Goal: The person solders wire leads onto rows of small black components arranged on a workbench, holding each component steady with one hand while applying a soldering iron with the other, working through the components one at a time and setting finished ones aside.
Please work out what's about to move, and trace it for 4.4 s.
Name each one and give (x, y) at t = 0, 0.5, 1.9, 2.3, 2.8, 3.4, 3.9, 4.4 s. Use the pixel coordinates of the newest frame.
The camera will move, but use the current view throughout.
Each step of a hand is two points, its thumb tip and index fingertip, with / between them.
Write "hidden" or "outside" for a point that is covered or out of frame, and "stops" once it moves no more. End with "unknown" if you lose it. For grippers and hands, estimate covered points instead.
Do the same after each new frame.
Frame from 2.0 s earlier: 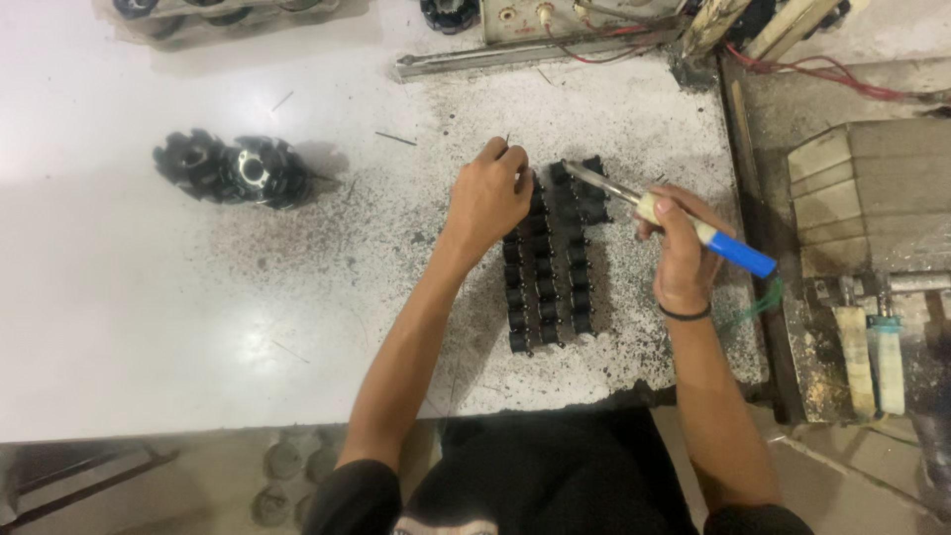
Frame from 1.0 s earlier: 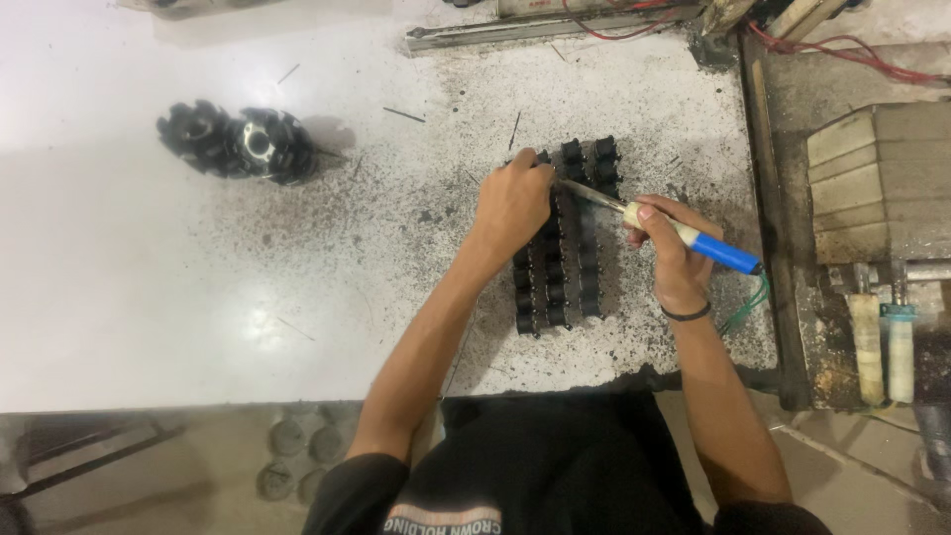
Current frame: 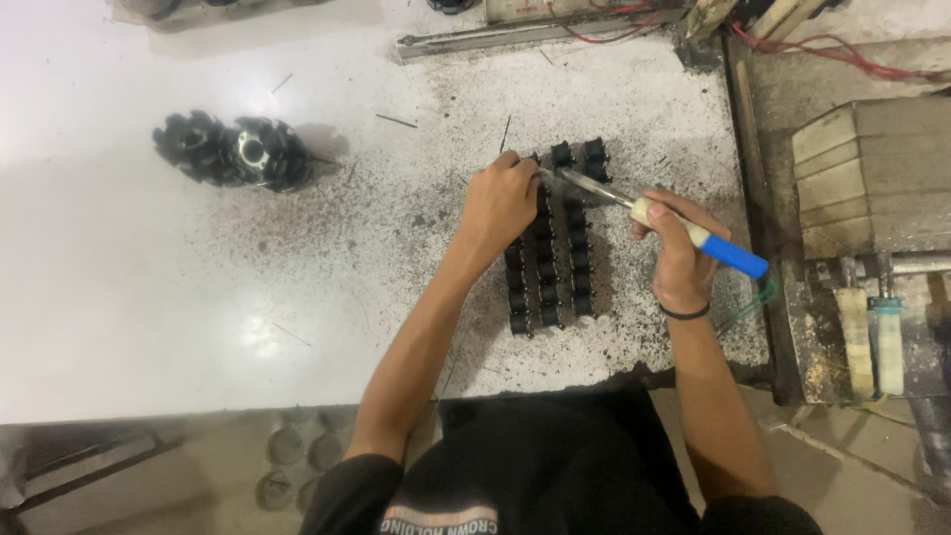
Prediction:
soldering iron with blue and cream handle: (664, 221) (652, 254) (649, 252) (659, 280) (651, 278) (656, 277) stops
left hand: (533, 175)/(532, 172) (526, 210)/(539, 201) (536, 201)/(539, 200) (521, 205)/(525, 197) (535, 232)/(542, 225) (540, 237)/(543, 229) (536, 233)/(541, 228) (540, 224)/(541, 218)
right hand: (654, 208)/(646, 192) (640, 240)/(635, 224) (637, 238)/(632, 222) (653, 267)/(644, 252) (643, 267)/(636, 251) (649, 263)/(639, 251) (648, 263)/(637, 248) (656, 262)/(646, 248)

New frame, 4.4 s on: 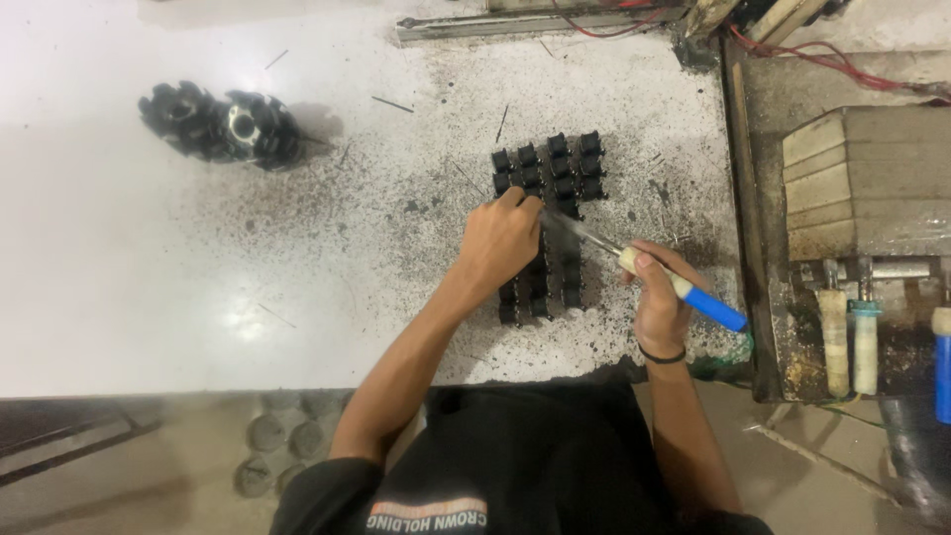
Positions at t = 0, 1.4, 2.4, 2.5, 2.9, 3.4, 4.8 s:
soldering iron with blue and cream handle: (648, 269) (641, 298) (643, 297) (643, 297) (652, 325) (651, 316) (656, 317)
left hand: (533, 216)/(534, 210) (531, 245)/(538, 240) (532, 242)/(534, 237) (535, 240)/(535, 234) (529, 257)/(534, 253) stops
right hand: (646, 258)/(636, 243) (638, 288)/(628, 272) (642, 287)/(632, 271) (639, 287)/(629, 270) (650, 314)/(643, 295) (643, 303)/(636, 287) (653, 306)/(645, 286)

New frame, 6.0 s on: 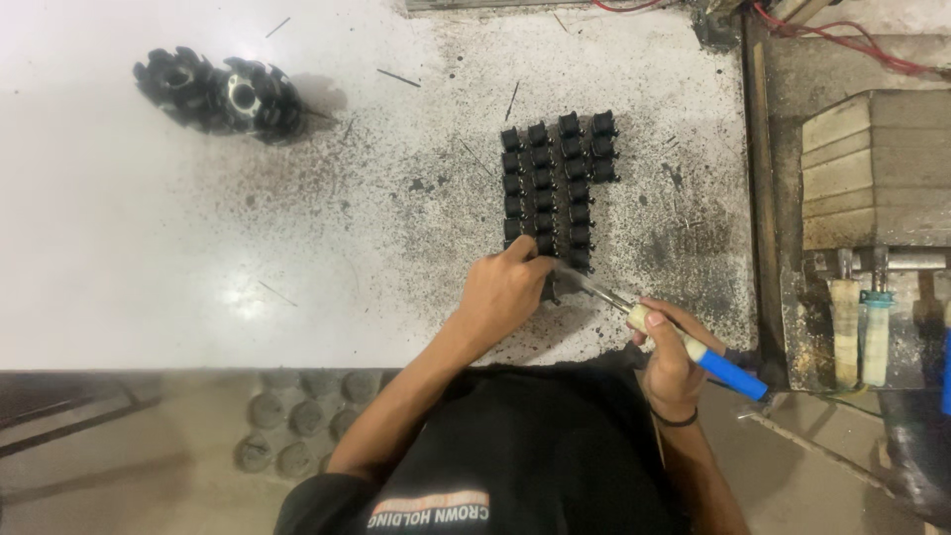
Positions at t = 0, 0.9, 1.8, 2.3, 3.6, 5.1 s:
soldering iron with blue and cream handle: (661, 330) (659, 331) (664, 361) (664, 358) (733, 344) (702, 359)
left hand: (537, 272)/(551, 263) (539, 269)/(545, 264) (535, 297)/(544, 286) (544, 302)/(547, 293) (525, 292)/(542, 288) (576, 296)/(577, 286)
right hand: (657, 314)/(645, 297) (653, 316)/(647, 299) (659, 348)/(650, 329) (657, 340)/(645, 324) (732, 340)/(721, 316) (689, 338)/(679, 324)

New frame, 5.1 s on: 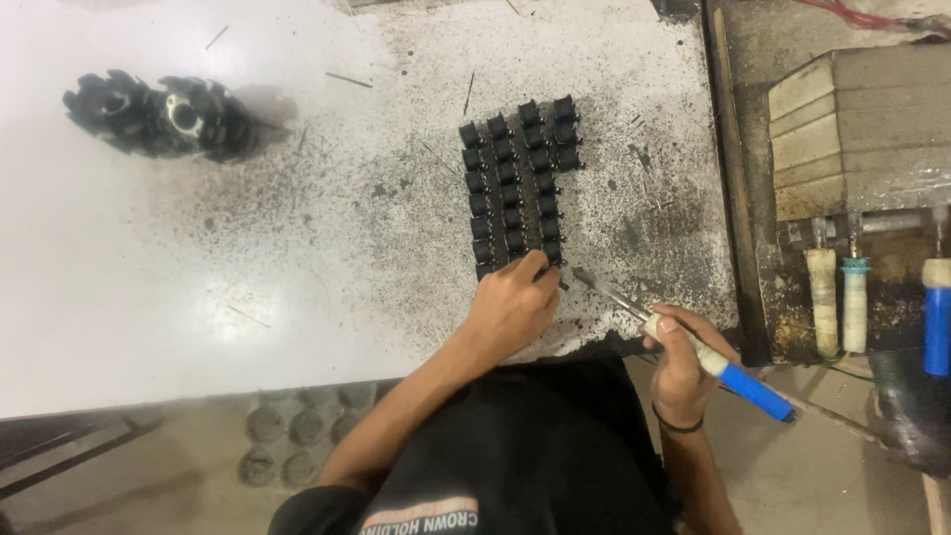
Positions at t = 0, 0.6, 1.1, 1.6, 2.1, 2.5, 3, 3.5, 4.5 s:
soldering iron with blue and cream handle: (682, 342) (678, 340) (673, 312) (666, 314) (666, 315) (666, 312) (695, 309) (661, 291) (666, 289)
left hand: (553, 289)/(553, 279) (550, 279)/(550, 276) (529, 258)/(553, 228) (544, 260)/(553, 252) (546, 264)/(554, 253) (540, 251)/(550, 246) (543, 254)/(538, 251) (541, 226)/(554, 213) (539, 233)/(547, 227)
right hand: (668, 322)/(658, 308) (670, 321)/(659, 305) (667, 298)/(659, 283) (660, 299)/(650, 286) (663, 300)/(654, 286) (663, 297)/(655, 284) (690, 294)/(678, 279) (654, 277)/(645, 262) (659, 272)/(651, 261)

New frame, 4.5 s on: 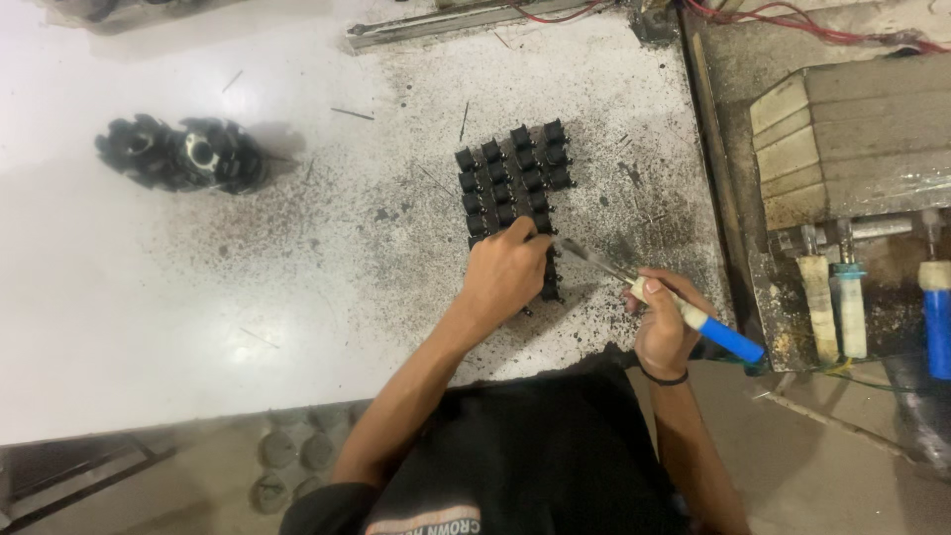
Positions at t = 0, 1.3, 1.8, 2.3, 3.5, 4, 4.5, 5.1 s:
soldering iron with blue and cream handle: (663, 300) (654, 276) (652, 273) (655, 275) (652, 247) (652, 240) (653, 240) (677, 237)
left hand: (536, 250)/(543, 244) (524, 218)/(544, 199) (539, 225)/(540, 226) (538, 231)/(541, 227) (526, 207)/(539, 198) (530, 202)/(539, 197) (534, 202)/(541, 200) (538, 195)/(539, 191)
right hand: (655, 283)/(646, 273) (644, 262)/(640, 249) (642, 258)/(636, 246) (649, 258)/(642, 248) (638, 231)/(633, 218) (644, 225)/(634, 219) (649, 224)/(639, 215) (666, 217)/(659, 208)

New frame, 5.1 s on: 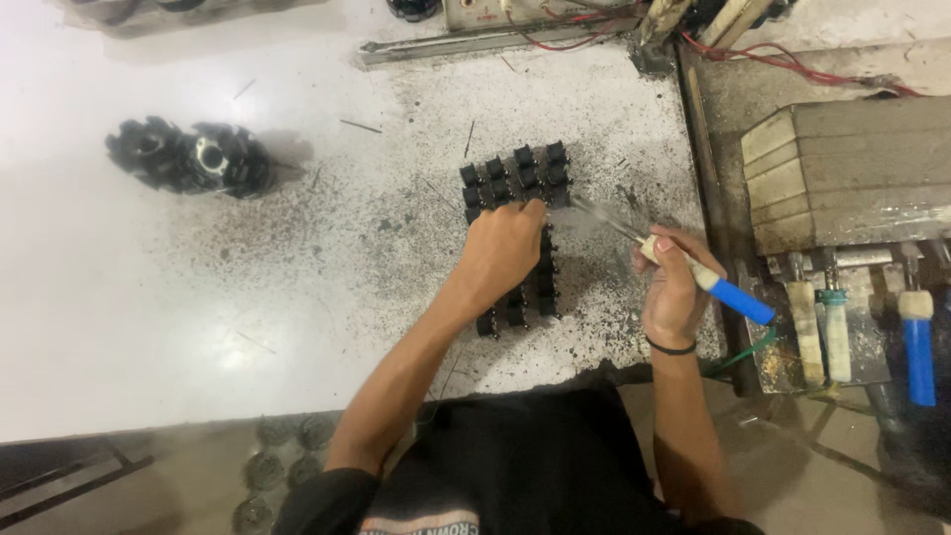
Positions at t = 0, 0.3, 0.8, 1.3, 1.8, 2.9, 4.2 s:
soldering iron with blue and cream handle: (672, 259) (646, 244) (634, 250) (656, 211) (658, 217) (650, 212) (637, 209)
left hand: (538, 212)/(540, 209) (540, 140)/(544, 133) (526, 201)/(532, 193) (526, 203)/(531, 203) (527, 202)/(531, 201) (529, 148)/(537, 141) (523, 181)/(526, 180)
right hand: (661, 240)/(654, 230) (633, 225)/(629, 213) (614, 235)/(617, 220) (634, 191)/(625, 195) (640, 198)/(632, 195) (634, 193)/(627, 183) (621, 190)/(614, 186)

